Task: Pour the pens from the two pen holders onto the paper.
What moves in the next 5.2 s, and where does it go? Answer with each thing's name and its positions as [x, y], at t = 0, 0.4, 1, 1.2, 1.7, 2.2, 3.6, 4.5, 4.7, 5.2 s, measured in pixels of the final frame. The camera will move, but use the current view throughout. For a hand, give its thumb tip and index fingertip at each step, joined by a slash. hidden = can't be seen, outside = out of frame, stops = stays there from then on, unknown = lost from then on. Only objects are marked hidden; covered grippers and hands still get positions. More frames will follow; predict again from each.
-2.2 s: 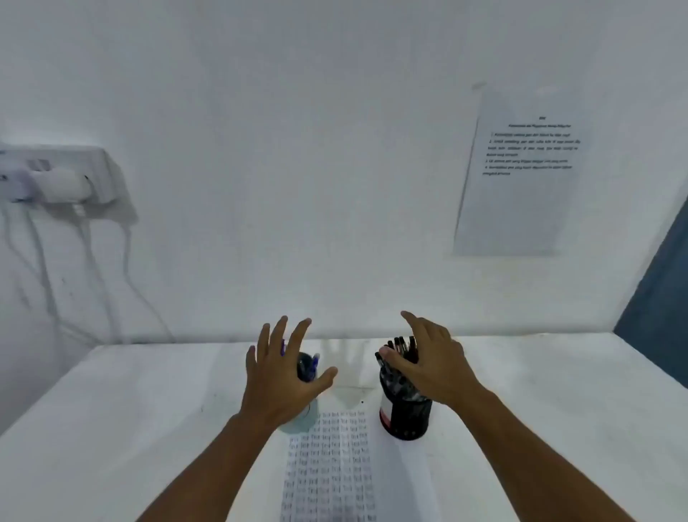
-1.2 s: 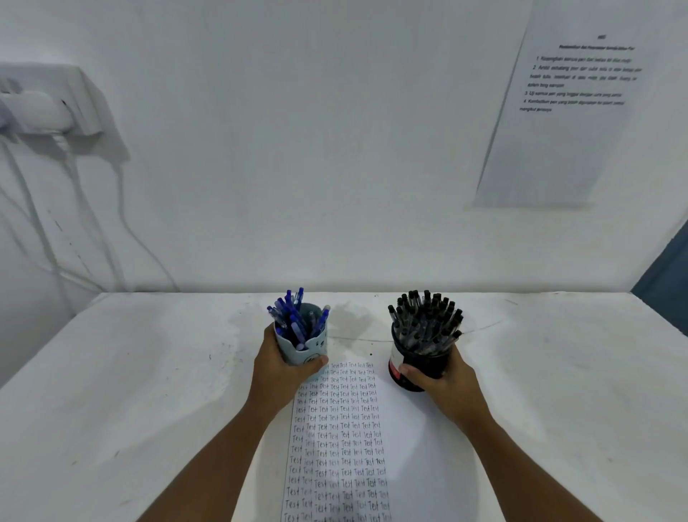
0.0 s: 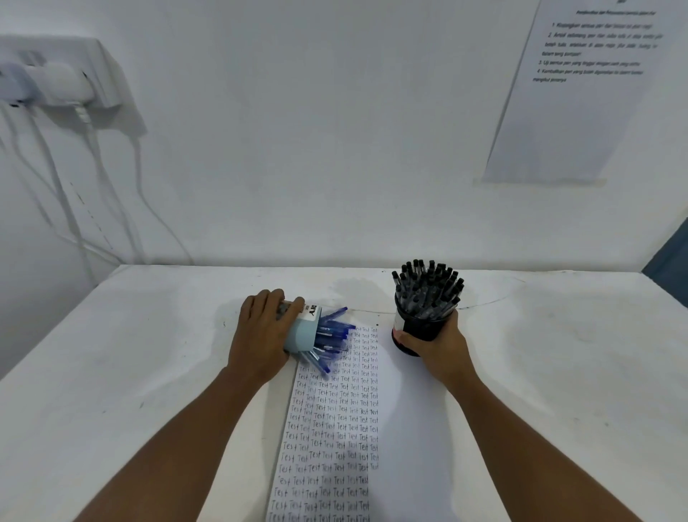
teal bear pen holder: [301, 328] [282, 328] [261, 325] [255, 326] [241, 319] [223, 317] [243, 318] [208, 317] [210, 318] [206, 327]
bunch of blue pens: [330, 339] [321, 341] [312, 343] [309, 344] [301, 343] [289, 344] [296, 359] [288, 369] stops
left hand: [280, 357]/[295, 306] [254, 353]/[276, 304] [224, 344]/[251, 301] [217, 344]/[244, 302] [203, 338]/[223, 298] [189, 337]/[204, 295] [235, 341]/[217, 300] [238, 330]/[176, 309] [243, 331]/[171, 311] [328, 415]/[329, 358]
right hand: [397, 333]/[431, 305] [396, 331]/[429, 302] [395, 339]/[443, 345] [403, 347]/[435, 347] [320, 401]/[335, 384] [321, 380]/[305, 372] [320, 325]/[303, 322] [338, 341]/[314, 327] [339, 344]/[311, 330] [351, 335]/[337, 325]

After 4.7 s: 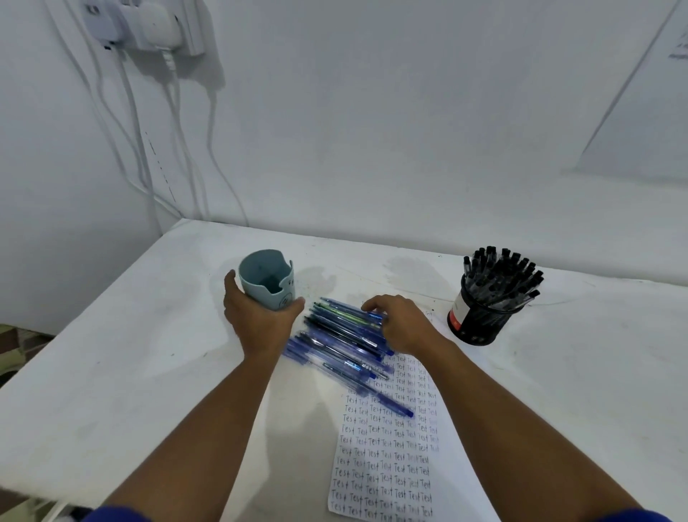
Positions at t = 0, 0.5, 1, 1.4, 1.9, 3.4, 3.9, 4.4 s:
black mesh pen holder: [480, 316] [480, 316] [480, 316] [480, 316] [517, 325] [609, 351] [640, 349] [634, 353]
bunch of blue pens: [343, 343] [346, 342] [344, 340] [334, 334] [319, 331] [334, 333] stops
bunch of black pens: [500, 278] [500, 278] [500, 278] [499, 277] [529, 286] [573, 353] [583, 356] [586, 364]
left hand: [302, 299]/[237, 269] [384, 392]/[387, 337] [380, 363]/[380, 321] [417, 382]/[418, 327] [403, 344]/[395, 317] [587, 396]/[547, 323] [565, 390]/[544, 332] [587, 397]/[558, 335]
right hand: [393, 324]/[365, 306] [407, 317]/[393, 305] [467, 341]/[466, 344] [462, 327]/[512, 298] [491, 329]/[528, 301] [638, 369]/[617, 328] [677, 375]/[654, 328] [670, 376]/[646, 330]

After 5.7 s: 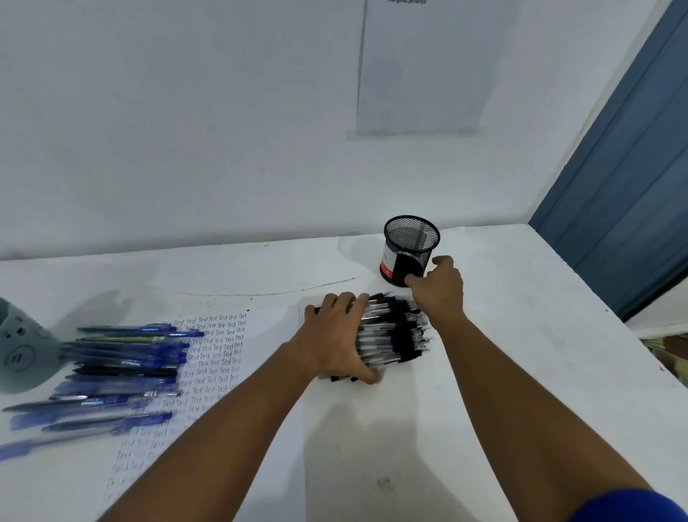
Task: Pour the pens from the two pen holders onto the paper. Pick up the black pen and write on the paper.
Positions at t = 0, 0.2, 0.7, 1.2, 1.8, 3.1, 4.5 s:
bunch of black pens: [382, 332] [380, 334] [368, 345] [366, 350] [362, 355] [378, 345] [378, 345]
left hand: [382, 374]/[369, 295] [384, 380]/[361, 296] [384, 393]/[349, 300] [378, 403]/[345, 306] [305, 380]/[284, 308] [174, 352]/[174, 335] [186, 358]/[181, 353]
right hand: [406, 278]/[431, 263] [397, 280]/[399, 280] [374, 304]/[372, 285] [373, 302]/[371, 286] [333, 300]/[339, 284] [244, 339]/[265, 312] [247, 336]/[266, 307]

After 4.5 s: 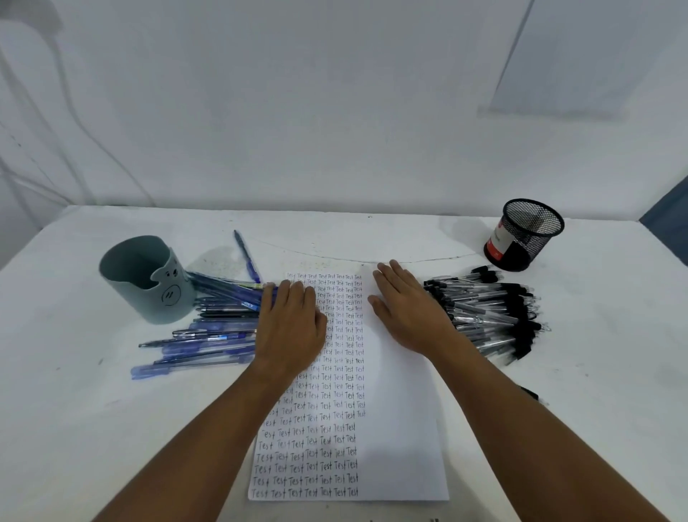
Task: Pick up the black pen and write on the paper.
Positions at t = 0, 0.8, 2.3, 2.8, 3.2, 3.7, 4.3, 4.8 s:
black pen: [529, 394] hidden [496, 494] [427, 355] [440, 370] [396, 408] [392, 435] [393, 435]
left hand: [315, 309]/[303, 305] [320, 304]/[312, 306] [325, 335]/[328, 327] [331, 343]/[336, 331] [346, 364]/[355, 343] [345, 367]/[354, 342] [347, 367]/[356, 347] [348, 368]/[357, 348]
right hand: [371, 297]/[380, 274] [353, 277]/[353, 258] [437, 436]/[443, 426] [424, 311]/[411, 309] [428, 315]/[430, 297] [380, 378]/[392, 360] [366, 410]/[376, 396] [367, 411]/[377, 397]

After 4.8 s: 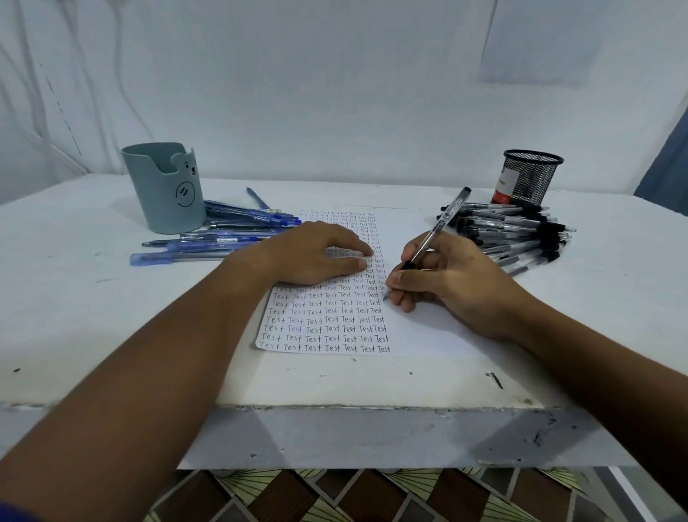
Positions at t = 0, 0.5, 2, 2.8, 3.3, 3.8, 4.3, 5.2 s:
black pen: [430, 239] [431, 240] [436, 237] [417, 198] [405, 195] [421, 188] [355, 176] [282, 183]
left hand: [368, 260]/[375, 251] [367, 260]/[375, 251] [354, 246]/[361, 242] [255, 203]/[280, 192] [251, 203]/[260, 207] [324, 191]/[328, 195] [331, 198]/[329, 205] [284, 181]/[265, 195]
right hand: [393, 282]/[404, 261] [395, 280]/[406, 258] [400, 277]/[413, 257] [413, 180]/[412, 198] [399, 173]/[401, 196] [416, 173]/[420, 184] [415, 184]/[423, 174] [461, 211]/[449, 201]

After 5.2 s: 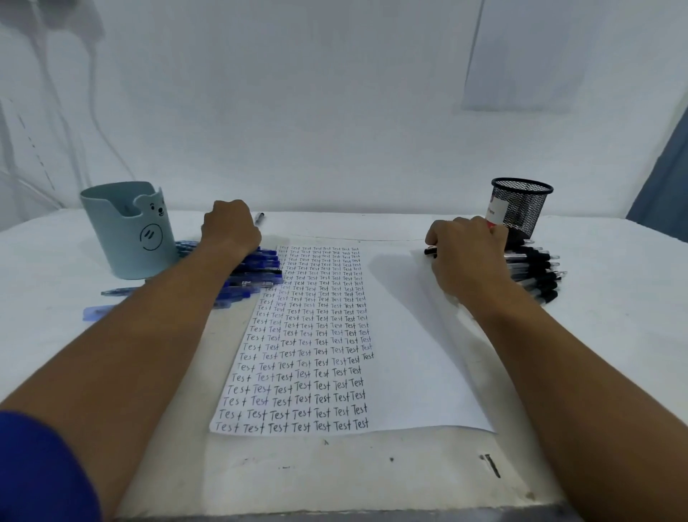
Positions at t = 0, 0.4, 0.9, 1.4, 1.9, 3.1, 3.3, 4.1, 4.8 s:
black pen: [258, 221] [252, 226] [243, 234] stops
black pen: [434, 252] [412, 272] [419, 250] [435, 237] [421, 283] [420, 302] [424, 298] stops
left hand: [262, 216]/[241, 232] [289, 228]/[289, 234] [321, 270]/[325, 274] [324, 278]/[329, 277] [350, 307]/[359, 295] [353, 312]/[364, 296] [354, 312]/[365, 297] [353, 310]/[364, 296] [349, 308]/[355, 295]
right hand: [448, 247]/[436, 236] [405, 245]/[386, 224] [422, 248]/[407, 240] [430, 221]/[417, 181] [415, 254]/[422, 269] [375, 341]/[392, 324] [379, 340]/[397, 321] stops

